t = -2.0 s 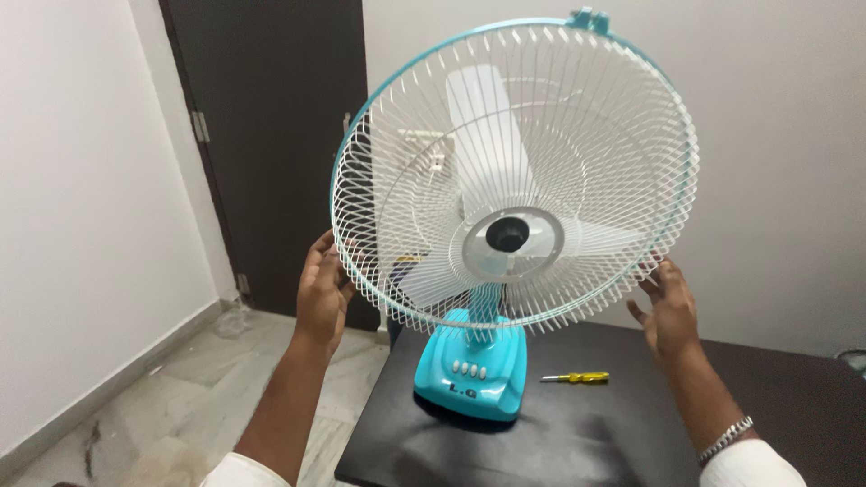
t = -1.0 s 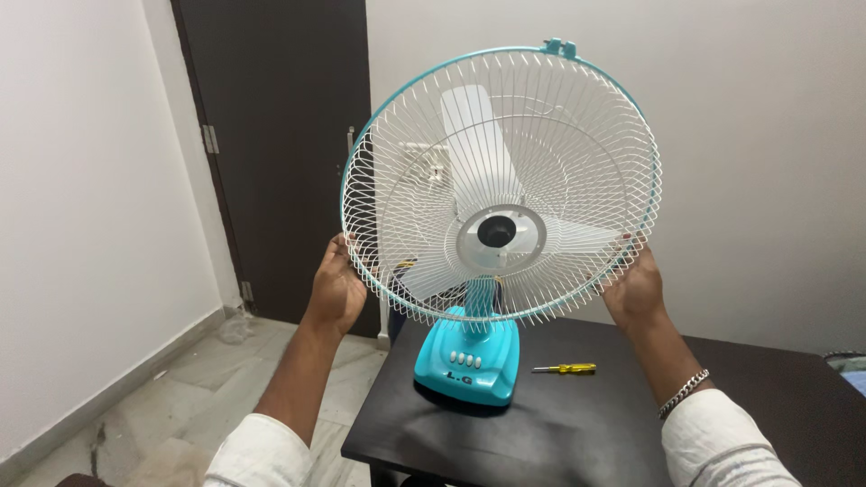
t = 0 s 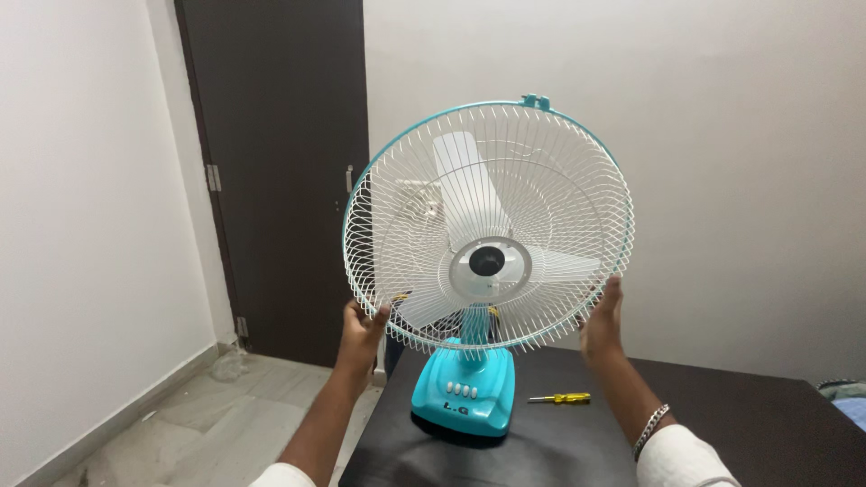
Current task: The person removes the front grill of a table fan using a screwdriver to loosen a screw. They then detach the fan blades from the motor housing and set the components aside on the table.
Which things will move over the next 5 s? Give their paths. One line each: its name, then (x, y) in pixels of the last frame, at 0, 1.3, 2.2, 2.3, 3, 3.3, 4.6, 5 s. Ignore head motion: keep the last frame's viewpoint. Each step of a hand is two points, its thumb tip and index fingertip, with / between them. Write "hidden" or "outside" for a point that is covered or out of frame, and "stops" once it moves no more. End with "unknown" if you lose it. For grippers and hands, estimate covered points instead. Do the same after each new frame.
white wire front fan grill with turquoise rim: (491, 268) (488, 266) (484, 271) (484, 271) (486, 271) (488, 268) (488, 267) (525, 273)
left hand: (387, 309)/(365, 301) (395, 316)/(383, 317) (434, 365)/(428, 344) (442, 358)/(434, 346) (456, 357)/(439, 344) (454, 360)/(436, 343) (350, 277)/(351, 266) (360, 286)/(354, 266)
right hand: (617, 279)/(618, 281) (587, 297)/(580, 307) (556, 341)/(516, 341) (536, 352)/(516, 343) (511, 349)/(505, 344) (534, 339)/(520, 338) (624, 267)/(616, 272) (661, 283)/(651, 281)

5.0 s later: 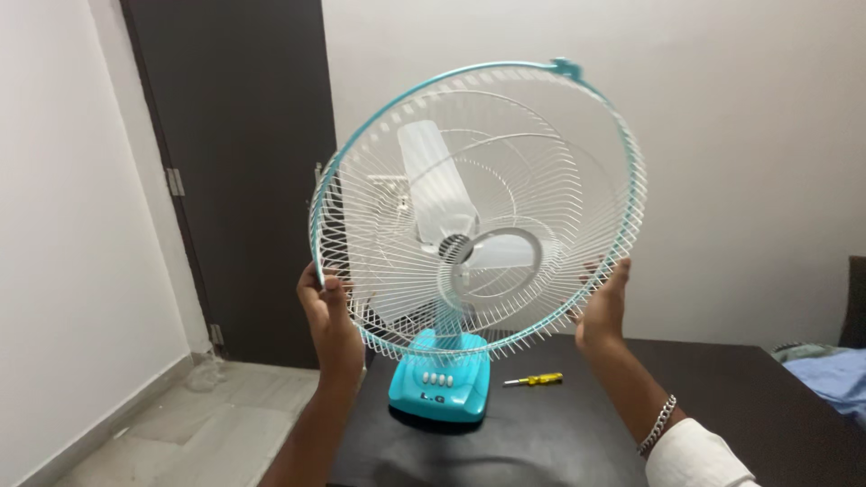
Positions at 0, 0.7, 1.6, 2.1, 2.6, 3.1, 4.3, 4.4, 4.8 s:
white wire front fan grill with turquoise rim: (498, 261) (685, 409) (655, 367) (675, 374) (665, 369) (665, 369) (616, 353) stops
yellow-handled screwdriver: (536, 380) hidden (524, 364) (534, 370) (586, 376) (647, 410) (601, 425) (599, 430) (607, 431)
left hand: (331, 283)/(325, 264) (521, 368)/(520, 321) (523, 360)/(518, 334) (531, 378)/(524, 371) (578, 381)/(582, 368) (635, 409)/(647, 367) (557, 401)/(563, 384) stops
right hand: (628, 263)/(620, 263) (779, 398)/(793, 378) (822, 440)/(835, 412) (812, 463)/(850, 443) (797, 439)/(863, 438) (650, 426)/(658, 402) (606, 441)/(609, 420) (611, 445)/(613, 420) (610, 447)/(610, 414)

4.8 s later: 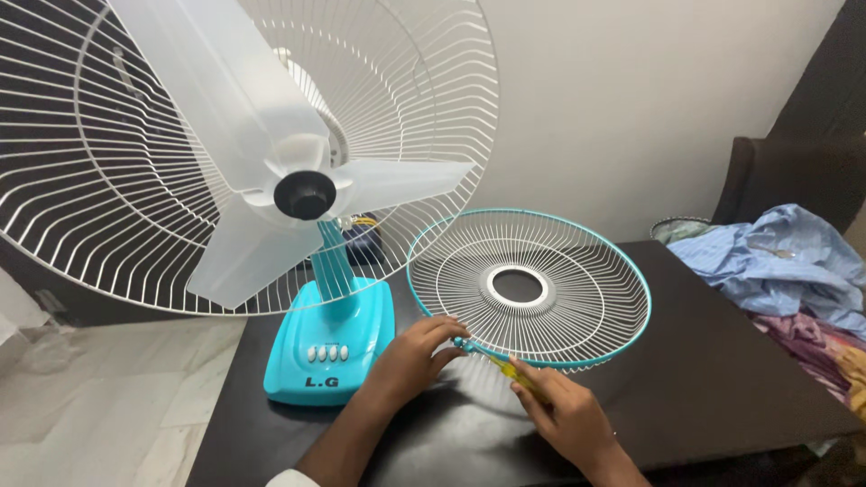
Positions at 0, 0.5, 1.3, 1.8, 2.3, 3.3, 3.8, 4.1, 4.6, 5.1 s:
right hand: (515, 391)/(513, 356) (512, 385)/(513, 358) (508, 388)/(507, 366) (511, 386)/(505, 364) (517, 384)/(511, 361) (510, 382)/(518, 370) (512, 381)/(515, 375) stops

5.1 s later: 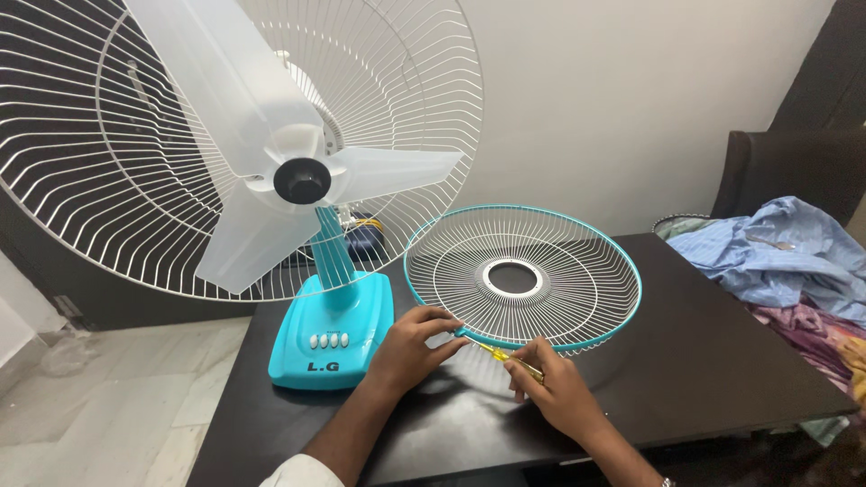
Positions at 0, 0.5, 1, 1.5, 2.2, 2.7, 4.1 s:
right hand: (510, 364)/(515, 365) (511, 363)/(514, 366) (513, 360)/(516, 365) (516, 364)/(519, 348) (513, 365)/(515, 351) (522, 361)/(521, 340) (512, 369)/(515, 350)

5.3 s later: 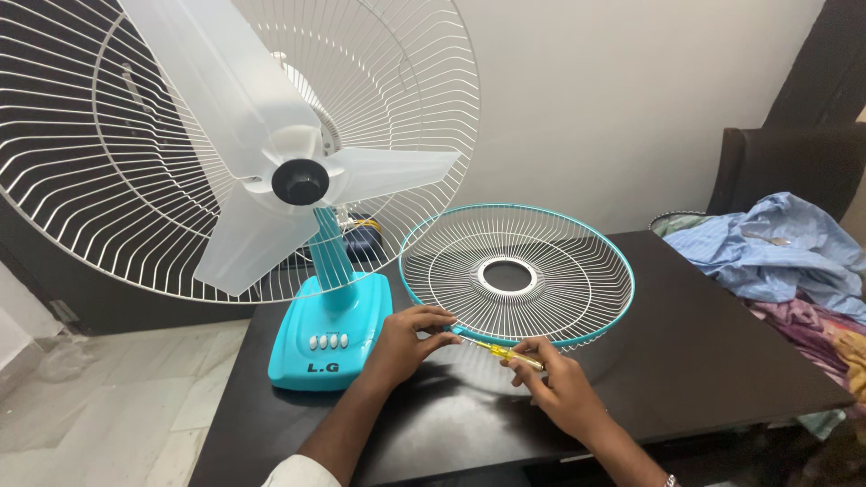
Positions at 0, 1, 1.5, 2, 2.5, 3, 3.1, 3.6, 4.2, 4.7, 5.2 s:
right hand: (518, 362)/(514, 351) (518, 360)/(522, 349) (520, 342)/(502, 337) (521, 340)/(508, 337) (524, 342)/(515, 334) (521, 343)/(517, 338) (520, 347)/(523, 336) (519, 341)/(504, 340) (521, 345)/(510, 341) (523, 346)/(513, 342) (512, 353)/(512, 339)

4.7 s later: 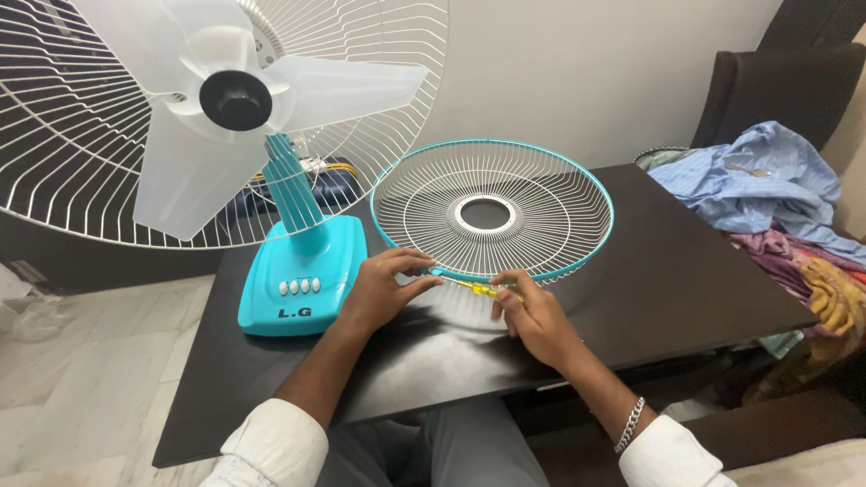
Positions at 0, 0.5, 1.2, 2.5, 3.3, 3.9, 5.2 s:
yellow-handled screwdriver: (482, 289) (483, 288) (483, 287) (490, 289) (491, 293) (494, 292) (439, 303)
left hand: (439, 285)/(434, 261) (437, 284)/(432, 262) (439, 283)/(432, 260) (432, 281)/(437, 262) (432, 282)/(435, 261) (434, 285)/(438, 265) (417, 255)/(404, 255)
right hand: (502, 289)/(493, 286) (491, 297)/(491, 283) (496, 295)/(488, 285) (503, 300)/(504, 282) (500, 308)/(496, 283) (505, 298)/(507, 289) (436, 318)/(448, 306)

